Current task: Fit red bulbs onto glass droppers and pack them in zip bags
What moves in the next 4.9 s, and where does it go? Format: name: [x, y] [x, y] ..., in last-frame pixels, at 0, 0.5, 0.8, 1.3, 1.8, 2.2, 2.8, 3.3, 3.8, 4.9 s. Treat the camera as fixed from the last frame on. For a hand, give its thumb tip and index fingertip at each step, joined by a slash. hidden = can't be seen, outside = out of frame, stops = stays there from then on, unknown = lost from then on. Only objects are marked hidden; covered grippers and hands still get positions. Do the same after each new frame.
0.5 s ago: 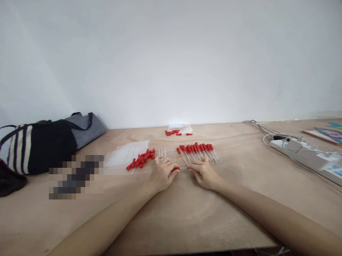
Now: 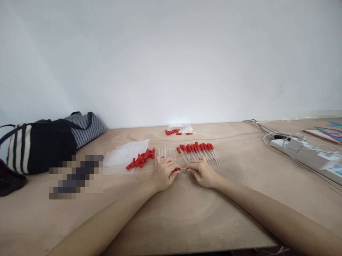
red rubber bulb: [177, 169] [175, 168] [180, 150] hidden hidden hidden hidden hidden hidden hidden
glass dropper tube: [184, 169] [184, 168] [185, 158] hidden hidden hidden hidden hidden hidden hidden
red rubber bulb: hidden hidden hidden [151, 155] [150, 155] [164, 154] [176, 166] [178, 167] [178, 170] [180, 171]
glass dropper tube: hidden hidden hidden hidden hidden [188, 152] [187, 166] [186, 167] [186, 169] [187, 170]
left hand: [179, 170]/[180, 172] [178, 172]/[179, 162] [154, 161]/[152, 152] [152, 156]/[153, 155] [153, 156]/[153, 156] [159, 155]/[163, 151] [178, 168]/[179, 168] [179, 169]/[182, 167] [181, 170]/[181, 172] [182, 172]/[183, 173]
right hand: [190, 169]/[185, 173] [190, 170]/[188, 172] [188, 156]/[187, 154] [180, 152]/[182, 154] [175, 155]/[176, 155] [190, 156]/[189, 159] [194, 169]/[192, 170] [194, 169]/[189, 169] [192, 169]/[189, 171] [189, 171]/[189, 177]

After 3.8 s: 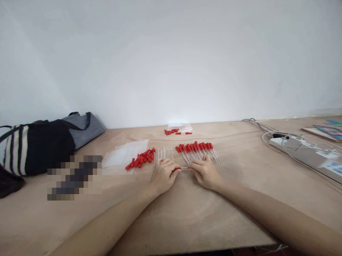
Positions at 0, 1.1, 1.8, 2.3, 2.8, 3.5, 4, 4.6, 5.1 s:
red rubber bulb: [177, 169] [179, 170] [179, 171] [177, 155] [187, 148] hidden hidden hidden hidden
glass dropper tube: [185, 169] [186, 170] [186, 171] [185, 161] [190, 155] hidden hidden hidden hidden
red rubber bulb: hidden hidden hidden hidden hidden [149, 154] [165, 158] [173, 162] [175, 164]
glass dropper tube: hidden hidden hidden hidden hidden hidden [189, 149] [186, 162] [184, 165]
left hand: [181, 169]/[181, 171] [182, 171]/[182, 173] [183, 172]/[184, 172] [171, 164]/[168, 150] [147, 160]/[149, 156] [152, 155]/[154, 154] [167, 160]/[165, 158] [174, 164]/[176, 162] [176, 166]/[178, 165]
right hand: [191, 169]/[188, 171] [188, 170]/[189, 177] [186, 172]/[187, 179] [191, 165]/[189, 168] [189, 152]/[191, 150] [173, 155]/[173, 155] [194, 155]/[190, 153] [192, 166]/[187, 164] [190, 169]/[184, 166]

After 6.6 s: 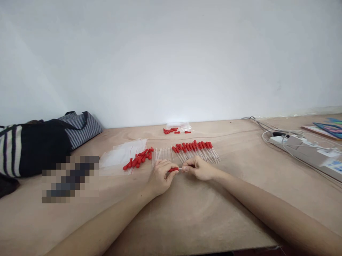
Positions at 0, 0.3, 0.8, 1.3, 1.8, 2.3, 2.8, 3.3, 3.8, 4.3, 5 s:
red rubber bulb: [174, 169] [173, 166] [175, 156] [183, 147] hidden hidden hidden hidden hidden hidden hidden
glass dropper tube: [182, 169] [181, 164] [184, 160] [187, 153] hidden hidden hidden hidden hidden hidden hidden
red rubber bulb: hidden hidden hidden hidden hidden [150, 152] [157, 151] [171, 170] [172, 169] [172, 169] [174, 173]
glass dropper tube: hidden hidden hidden hidden hidden hidden [184, 163] [185, 171] [182, 168] [182, 169] [182, 172]
left hand: [177, 171]/[178, 172] [176, 167]/[175, 169] [167, 160]/[168, 150] [145, 156]/[143, 153] [148, 152]/[153, 150] [148, 152]/[154, 154] [159, 153]/[160, 153] [174, 174]/[175, 172] [175, 171]/[177, 170] [176, 171]/[177, 172] [179, 174]/[178, 176]
right hand: [182, 170]/[183, 175] [184, 167]/[183, 170] [187, 162]/[185, 166] [187, 152]/[188, 149] [176, 153]/[177, 154] unknown

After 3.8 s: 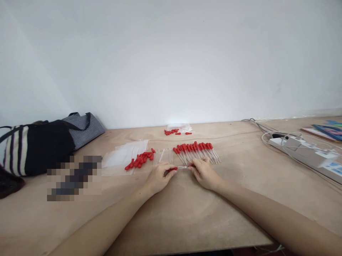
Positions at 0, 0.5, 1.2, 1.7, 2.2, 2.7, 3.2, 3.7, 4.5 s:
red rubber bulb: [173, 169] [174, 170] [175, 173] [176, 170] [169, 155] [174, 147] hidden hidden hidden
red rubber bulb: hidden hidden hidden hidden hidden hidden hidden [148, 151] [163, 160]
left hand: [176, 171]/[178, 170] [177, 171]/[178, 172] [180, 174]/[179, 176] [181, 172]/[180, 170] [173, 155]/[171, 152] [177, 150]/[173, 143] [161, 149]/[162, 149] [151, 153]/[153, 153] [163, 157]/[163, 154]
right hand: [191, 167]/[190, 170] [189, 170]/[187, 172] [186, 172]/[187, 178] [184, 170]/[187, 177] [184, 172]/[179, 168] [194, 164]/[192, 161] [192, 168]/[190, 169] [173, 154]/[174, 154] [179, 153]/[181, 157]

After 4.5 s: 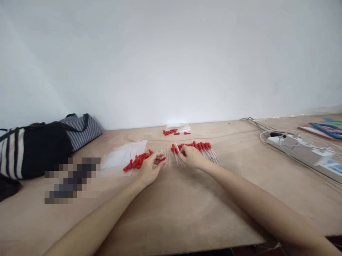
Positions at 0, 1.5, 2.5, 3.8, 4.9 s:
red rubber bulb: [162, 160] [175, 173] [171, 158] hidden hidden
glass dropper tube: [178, 149] [183, 172] [180, 163] hidden hidden
left hand: [162, 157]/[162, 154] [177, 174]/[178, 176] [174, 163]/[164, 154] unknown
right hand: [178, 153]/[180, 157] [189, 171]/[187, 175] [183, 166]/[181, 170] [189, 169]/[185, 168] [170, 156]/[172, 159]

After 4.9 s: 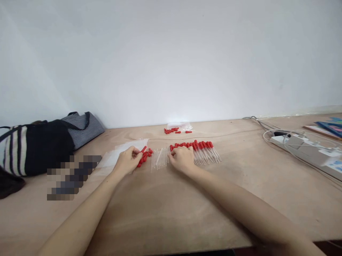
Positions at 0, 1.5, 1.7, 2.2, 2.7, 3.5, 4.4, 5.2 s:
red rubber bulb: [143, 149] [176, 162] [177, 162] [177, 164] [178, 166] [180, 169] [208, 144] [208, 145]
glass dropper tube: hidden [189, 159] [187, 160] [186, 164] [186, 166] [185, 169] [213, 153] [213, 153]
left hand: [142, 154]/[141, 156] [177, 164]/[179, 163] [178, 164]/[179, 163] [180, 164]/[180, 165] [182, 166]/[180, 168] [183, 169]/[181, 171] [154, 154]/[153, 154] [155, 157]/[149, 165]
right hand: [170, 155]/[173, 158] [196, 162]/[188, 158] [194, 162]/[187, 161] [191, 165]/[187, 166] [192, 167]/[188, 168] [188, 170]/[186, 174] [207, 150]/[205, 148] [206, 149]/[206, 147]

